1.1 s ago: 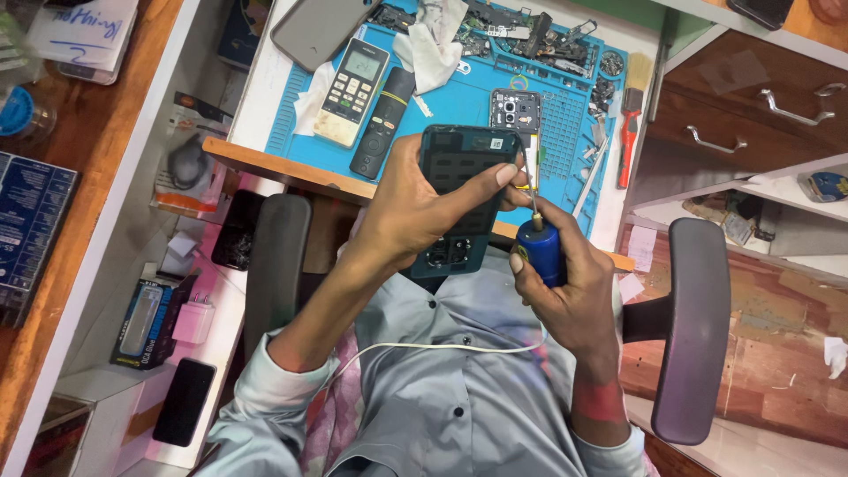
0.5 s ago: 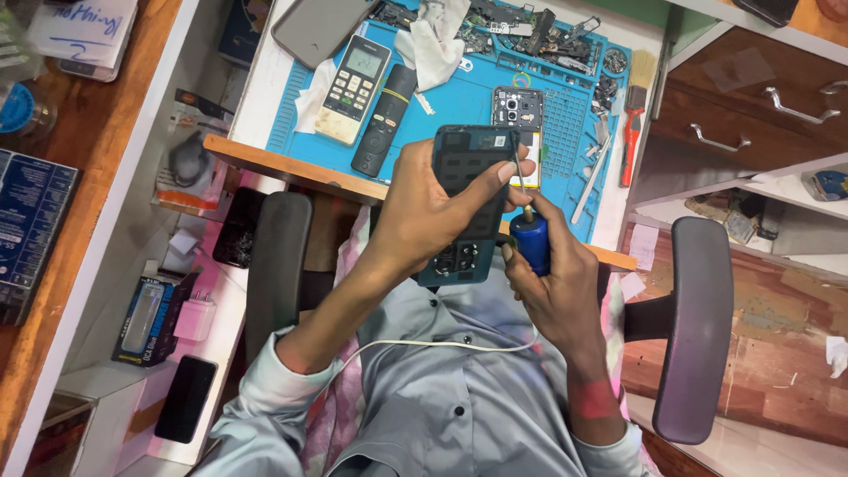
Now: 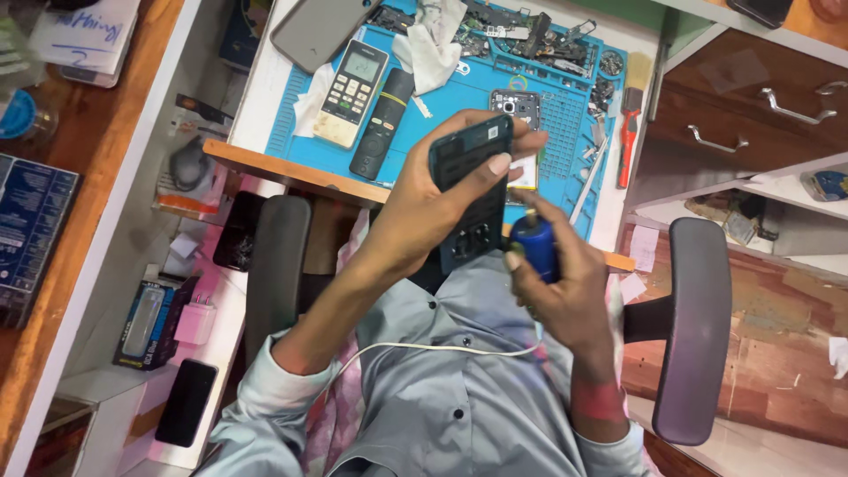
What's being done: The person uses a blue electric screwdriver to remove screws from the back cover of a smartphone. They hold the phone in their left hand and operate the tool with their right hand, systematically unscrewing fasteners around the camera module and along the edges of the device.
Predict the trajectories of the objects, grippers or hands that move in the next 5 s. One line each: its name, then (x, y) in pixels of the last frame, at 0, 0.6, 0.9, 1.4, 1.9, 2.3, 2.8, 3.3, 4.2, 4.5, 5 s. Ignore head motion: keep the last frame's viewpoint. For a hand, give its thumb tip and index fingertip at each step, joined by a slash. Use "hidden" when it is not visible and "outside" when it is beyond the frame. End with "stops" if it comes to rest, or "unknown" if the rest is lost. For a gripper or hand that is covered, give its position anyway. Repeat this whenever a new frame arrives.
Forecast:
dark teal phone back cover: (470, 193) (463, 202) (464, 201) (459, 201) (452, 194) (465, 208) (469, 211) (466, 205) (464, 202) (462, 203) (470, 252)
blue corded electric screwdriver: (535, 249) (517, 244) (515, 243) (515, 243) (517, 240) (525, 237) (522, 239) (521, 245) (522, 240) (524, 237) (564, 236)
left hand: (506, 156)/(522, 120) (501, 159)/(516, 144) (499, 154)/(512, 138) (496, 157)/(514, 135) (491, 152)/(509, 134) (506, 166)/(521, 147) (507, 168)/(523, 149) (504, 159)/(518, 146) (508, 161)/(515, 143) (505, 161)/(513, 143) (525, 194)/(520, 124)
right hand: (510, 254)/(518, 196) (496, 249)/(509, 194) (489, 246)/(512, 194) (491, 245)/(518, 190) (500, 245)/(521, 186) (503, 238)/(531, 184) (499, 244)/(525, 189) (496, 245)/(520, 192) (500, 242)/(528, 187) (504, 238)/(530, 187) (537, 219)/(564, 183)

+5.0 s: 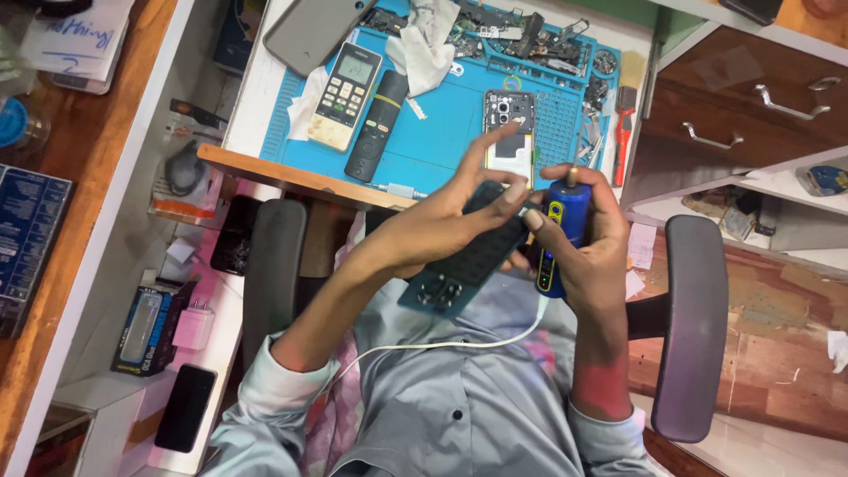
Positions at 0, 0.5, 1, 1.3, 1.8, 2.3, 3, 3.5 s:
dark teal phone back cover: (466, 249) (451, 130) (367, 98) (371, 99) (370, 98) (379, 96) (377, 94) (363, 101)
blue corded electric screwdriver: (560, 232) (531, 246) (454, 304) (455, 303) (468, 294) (466, 301) (471, 297) (471, 295)
left hand: (520, 190)/(515, 120) (503, 153)/(526, 107) (366, 88)/(423, 107) (374, 88)/(427, 108) (371, 87)/(427, 107) (297, 91)/(438, 112) (298, 96)/(438, 109) (309, 96)/(424, 105)
right hand: (534, 216)/(560, 179) (517, 213)/(539, 183) (436, 318)/(418, 276) (437, 315)/(421, 277) (446, 303)/(434, 265) (457, 322)/(431, 274) (453, 315)/(435, 267) (454, 312)/(438, 262)

